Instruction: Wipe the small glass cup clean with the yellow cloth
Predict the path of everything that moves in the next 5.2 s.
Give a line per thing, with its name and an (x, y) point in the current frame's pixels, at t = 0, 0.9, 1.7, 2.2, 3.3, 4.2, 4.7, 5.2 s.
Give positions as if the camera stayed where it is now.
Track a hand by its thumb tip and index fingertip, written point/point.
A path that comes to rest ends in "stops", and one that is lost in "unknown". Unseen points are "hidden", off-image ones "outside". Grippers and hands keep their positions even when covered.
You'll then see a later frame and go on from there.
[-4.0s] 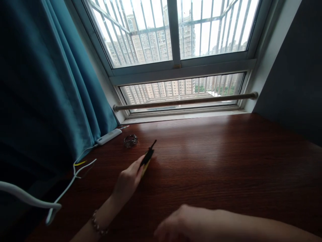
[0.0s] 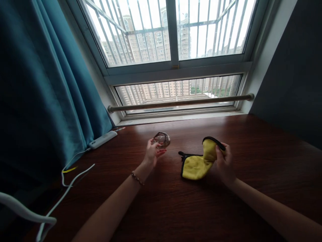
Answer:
small clear glass cup: (162, 140) (200, 157) (199, 160) (199, 162) (198, 160) (196, 161) (194, 163) (194, 160)
yellow cloth with black trim: (202, 162) (193, 166) (191, 169) (201, 174) (197, 178) (197, 180) stops
left hand: (159, 144)/(157, 140) (202, 175)/(190, 150) (205, 180)/(195, 152) (205, 181)/(196, 153) (204, 179)/(194, 150) (204, 179)/(193, 151) (199, 173)/(197, 157) (201, 179)/(193, 150)
right hand: (217, 147)/(217, 146) (202, 159)/(201, 159) (201, 161)/(202, 163) (201, 161)/(201, 164) (201, 159)/(201, 163) (201, 159)/(200, 163) (198, 162)/(198, 164) (199, 159)/(198, 162)

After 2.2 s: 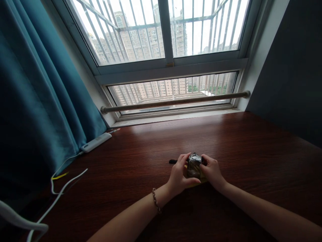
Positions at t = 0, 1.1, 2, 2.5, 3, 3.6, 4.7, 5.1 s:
yellow cloth with black trim: (197, 175) (194, 180) (194, 182) (193, 184) stops
left hand: (202, 184)/(192, 154) (201, 181)/(190, 151) (201, 181)/(189, 152) (195, 175)/(193, 159) (198, 181)/(189, 152) (200, 183)/(189, 151) (195, 181)/(192, 154) (200, 181)/(191, 155)

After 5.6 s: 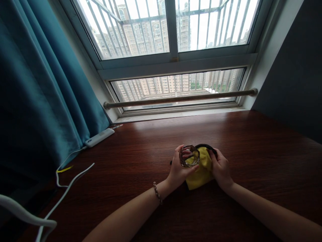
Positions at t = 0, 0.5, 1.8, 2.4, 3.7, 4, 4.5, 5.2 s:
small clear glass cup: (189, 156) (188, 159) (189, 161) (184, 156) (179, 152) (177, 154) (182, 160) (182, 153)
yellow cloth with black trim: (200, 169) (196, 165) (196, 163) (195, 168) (195, 164) (194, 160) (197, 170) (196, 167)
left hand: (198, 167)/(185, 147) (200, 172)/(188, 150) (199, 172)/(189, 150) (195, 164)/(185, 148) (175, 147)/(191, 152) (175, 147)/(194, 152) (174, 148)/(190, 163) (189, 157)/(185, 148)
right hand: (210, 151)/(207, 151) (200, 169)/(192, 158) (196, 172)/(188, 163) (201, 162)/(197, 155) (192, 193)/(185, 165) (190, 190)/(184, 168) (199, 174)/(193, 156) (196, 176)/(190, 157)

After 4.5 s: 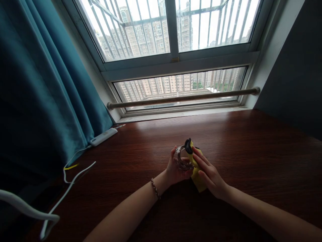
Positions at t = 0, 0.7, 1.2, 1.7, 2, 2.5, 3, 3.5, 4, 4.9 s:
small clear glass cup: (183, 158) (183, 152) (186, 155) (191, 157) (192, 157) (189, 156) (192, 166) (188, 162) (185, 158) (188, 155)
yellow cloth with black trim: (197, 168) (196, 165) (198, 169) (199, 173) (200, 176) (202, 171) (199, 170) (196, 162) (197, 168) (198, 175)
left hand: (174, 147)/(191, 161) (190, 156)/(186, 147) (196, 165)/(181, 145) (198, 168)/(180, 146) (199, 171)/(184, 145) (197, 166)/(185, 146) (204, 179)/(192, 152) (203, 174)/(189, 150) (197, 164)/(190, 152) (184, 151)/(189, 151)
right hand: (199, 171)/(192, 154) (195, 174)/(190, 155) (198, 168)/(198, 150) (200, 159)/(198, 151) (202, 159)/(200, 151) (209, 152)/(206, 151) (203, 162)/(194, 152) (198, 179)/(188, 168) (202, 171)/(192, 162) (198, 164)/(197, 154)

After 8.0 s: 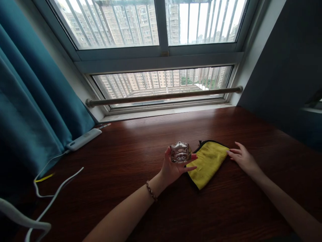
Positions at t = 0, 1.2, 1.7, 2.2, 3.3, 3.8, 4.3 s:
small clear glass cup: (180, 153) (173, 147) (173, 146) (180, 153) (182, 153) (187, 156) (185, 155)
yellow cloth with black trim: (206, 162) (204, 164) (204, 164) (204, 166) (208, 168) hidden hidden
left hand: (170, 147)/(188, 150) (163, 144)/(180, 145) (163, 144)/(179, 144) (170, 147)/(187, 149) (174, 148)/(184, 150) (180, 152)/(187, 154) (192, 165)/(182, 148)
right hand: (227, 152)/(233, 144) (203, 184)/(197, 174) (203, 184)/(196, 184) (203, 191)/(195, 188) (215, 160)/(217, 160) unknown

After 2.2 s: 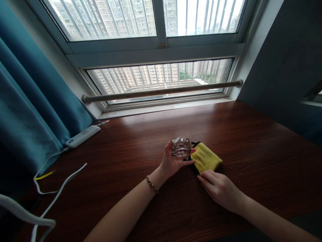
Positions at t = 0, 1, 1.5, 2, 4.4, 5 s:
small clear glass cup: (180, 147) (182, 148) (188, 150) (186, 150) (250, 123) (250, 123)
yellow cloth with black trim: (205, 159) (208, 162) hidden hidden (257, 141) (257, 141)
left hand: (171, 141)/(188, 143) (175, 143)/(185, 144) (181, 146)/(188, 148) (193, 159)/(182, 143) (205, 175)/(206, 158) (191, 185)/(193, 167)
right hand: (204, 183)/(196, 181) (215, 154)/(217, 154) unknown

